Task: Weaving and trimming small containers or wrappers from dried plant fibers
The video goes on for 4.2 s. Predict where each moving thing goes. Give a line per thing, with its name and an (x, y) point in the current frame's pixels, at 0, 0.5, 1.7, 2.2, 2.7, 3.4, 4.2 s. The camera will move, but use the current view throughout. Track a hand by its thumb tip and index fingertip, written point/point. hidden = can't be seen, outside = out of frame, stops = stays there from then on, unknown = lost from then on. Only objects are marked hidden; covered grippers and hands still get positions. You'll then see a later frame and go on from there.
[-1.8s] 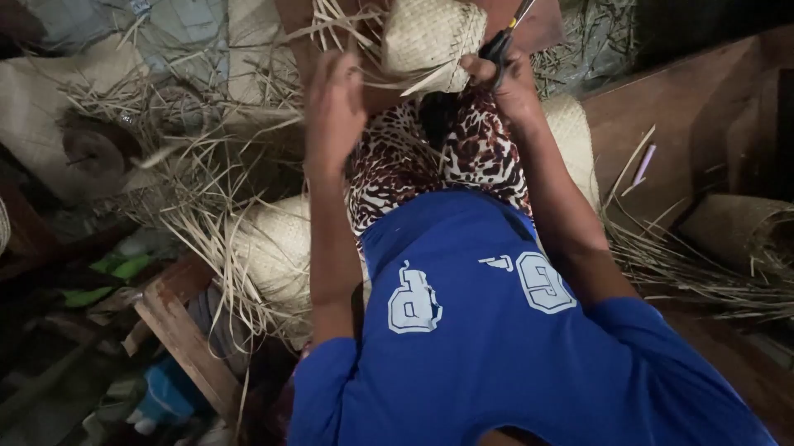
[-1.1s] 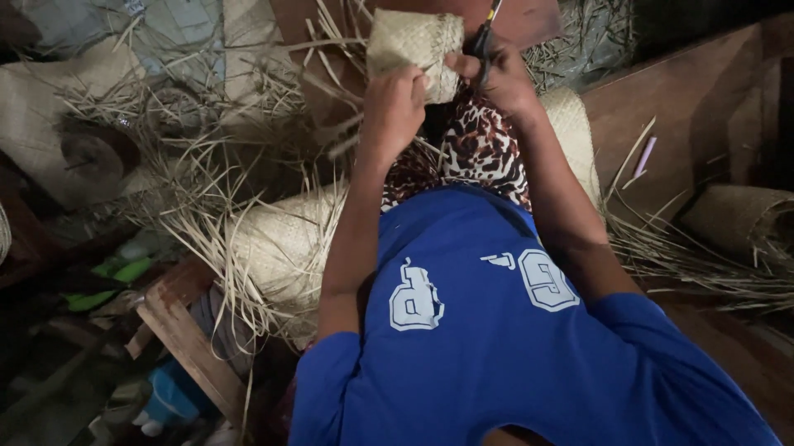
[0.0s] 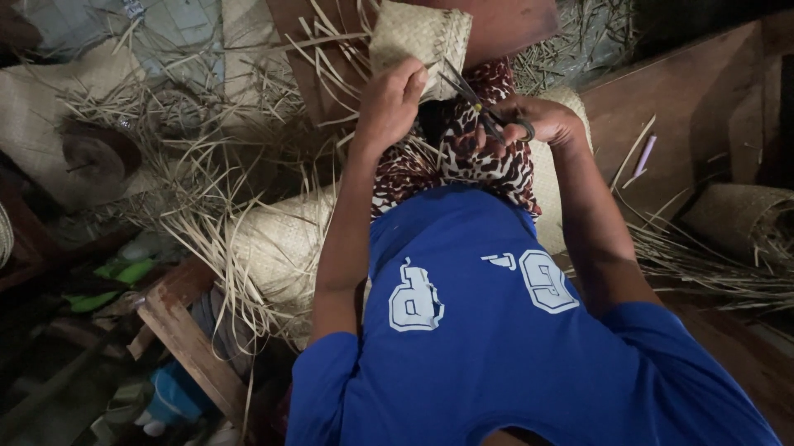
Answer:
small woven basket: (421, 46) (431, 51) (433, 42) (431, 46) (430, 49) (425, 40) (410, 60)
black-handled scissors: (480, 109) (474, 102) (493, 110) (484, 107) (469, 103) (505, 47) (469, 42)
left hand: (421, 73)/(420, 89) (427, 88)/(423, 99) (432, 73)/(429, 75) (432, 80)/(428, 86) (428, 84)/(427, 89) (419, 68)/(418, 73) (420, 74)/(396, 102)
right hand: (506, 143)/(483, 140) (494, 140)/(481, 136) (523, 143)/(500, 146) (514, 139)/(493, 140) (497, 127)/(477, 133) (469, 81)/(475, 61) (442, 78)/(466, 81)

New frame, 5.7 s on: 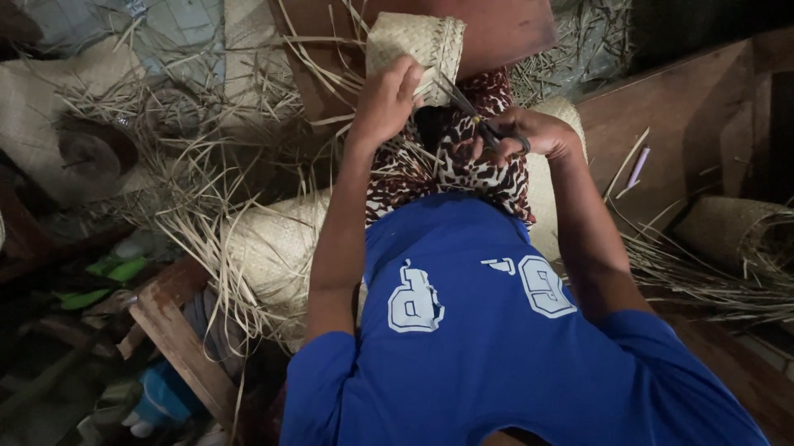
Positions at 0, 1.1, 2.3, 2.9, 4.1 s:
small woven basket: (416, 55) (437, 64) (444, 67) (444, 68) (442, 59)
black-handled scissors: (479, 120) (475, 113) (478, 120) (476, 117) (492, 130)
left hand: (418, 68)/(414, 84) (438, 90)/(434, 107) (439, 98)/(433, 117) (443, 101)/(431, 121) (441, 85)/(437, 96)
right hand: (498, 160)/(479, 150) (506, 137)/(476, 144) (507, 152)/(481, 148) (497, 157)/(484, 143) (523, 157)/(494, 162)

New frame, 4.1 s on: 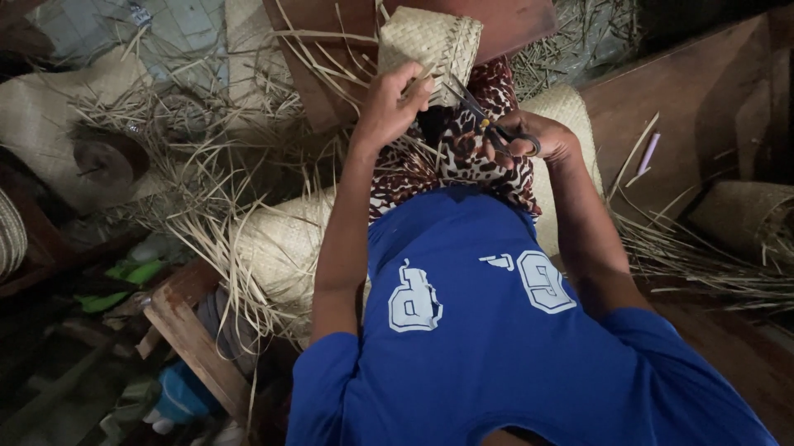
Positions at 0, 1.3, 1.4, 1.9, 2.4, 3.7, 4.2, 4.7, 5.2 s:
small woven basket: (431, 52) (437, 57) (436, 56) (434, 52) (433, 55) (410, 64) (412, 56) (422, 60) (429, 61)
black-handled scissors: (485, 123) (479, 113) (491, 107) (495, 53) (497, 41) (473, 43) (477, 121) (472, 113) (467, 107)
left hand: (431, 79)/(428, 90) (441, 94)/(435, 103) (435, 88)/(433, 96) (415, 91)/(417, 84) (384, 60)/(378, 91) (425, 103)/(413, 104) (419, 85)/(422, 81) (426, 92)/(429, 91) (430, 95)/(434, 94)
right hand: (517, 149)/(489, 155) (492, 152)/(491, 142) (497, 147)/(493, 136) (460, 82)/(473, 84) (466, 72)/(480, 80) (448, 78)/(462, 80) (492, 163)/(477, 150) (495, 147)/(474, 141) (486, 141)/(476, 135)

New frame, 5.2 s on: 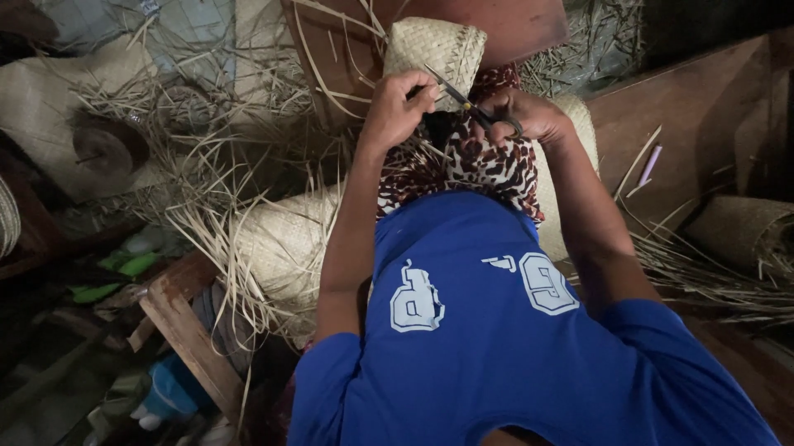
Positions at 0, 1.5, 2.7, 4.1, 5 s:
small woven basket: (434, 61) (430, 48) (426, 35) (419, 44) (426, 47)
black-handled scissors: (470, 108) (466, 102) (487, 28) (466, 111) (464, 100)
left hand: (434, 95)/(438, 94) (428, 82)/(422, 92) (428, 88)/(405, 68) (416, 72)/(414, 84) (420, 78)/(421, 87)
right hand: (488, 142)/(479, 135) (486, 133)/(475, 134) (460, 59)/(461, 57) (488, 143)/(468, 139) (473, 137)/(482, 132)

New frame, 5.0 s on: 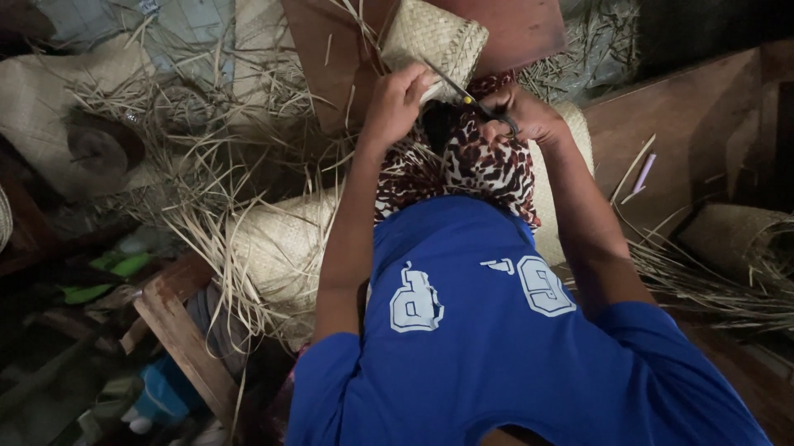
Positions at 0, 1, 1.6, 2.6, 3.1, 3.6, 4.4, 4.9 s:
small woven basket: (434, 47) (429, 38) (432, 44) (430, 44) (426, 40) stops
black-handled scissors: (470, 102) (481, 109) (474, 105) (466, 100) (480, 93) (481, 37) (493, 80) (478, 110)
left hand: (427, 78)/(428, 87) (428, 61)/(427, 69) (433, 77)/(427, 80) (427, 81)/(429, 74) (422, 75)/(421, 64) (372, 83)/(374, 64) (419, 70)/(422, 74) (422, 72)/(424, 74)
right hand: (478, 138)/(486, 134) (502, 139)/(487, 140) (487, 136)/(480, 135) (485, 135)/(475, 132) (488, 138)/(482, 123) (450, 65)/(467, 69) (484, 126)/(481, 112) (498, 148)/(483, 139)

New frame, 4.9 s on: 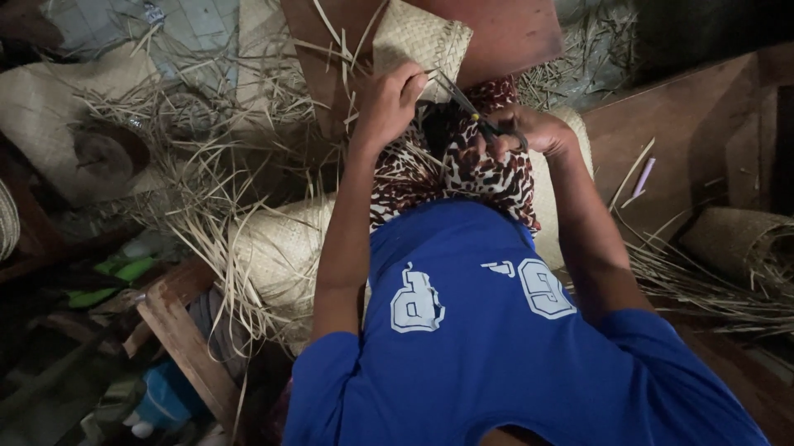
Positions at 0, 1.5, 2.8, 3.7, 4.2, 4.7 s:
small woven basket: (422, 47) (433, 46) (440, 66) (436, 53) (435, 52) (436, 61)
black-handled scissors: (476, 118) (488, 109) (483, 113) (493, 113) stops
left hand: (421, 81)/(423, 83) (420, 95)/(414, 62) (437, 89)/(425, 102) (438, 83)/(432, 79) (433, 78)/(426, 88) (438, 76)/(429, 71)
right hand: (495, 155)/(481, 146) (507, 144)/(486, 139) (509, 141)/(486, 144) (510, 145)/(492, 144) (516, 144)/(491, 148) (521, 141)/(491, 149)

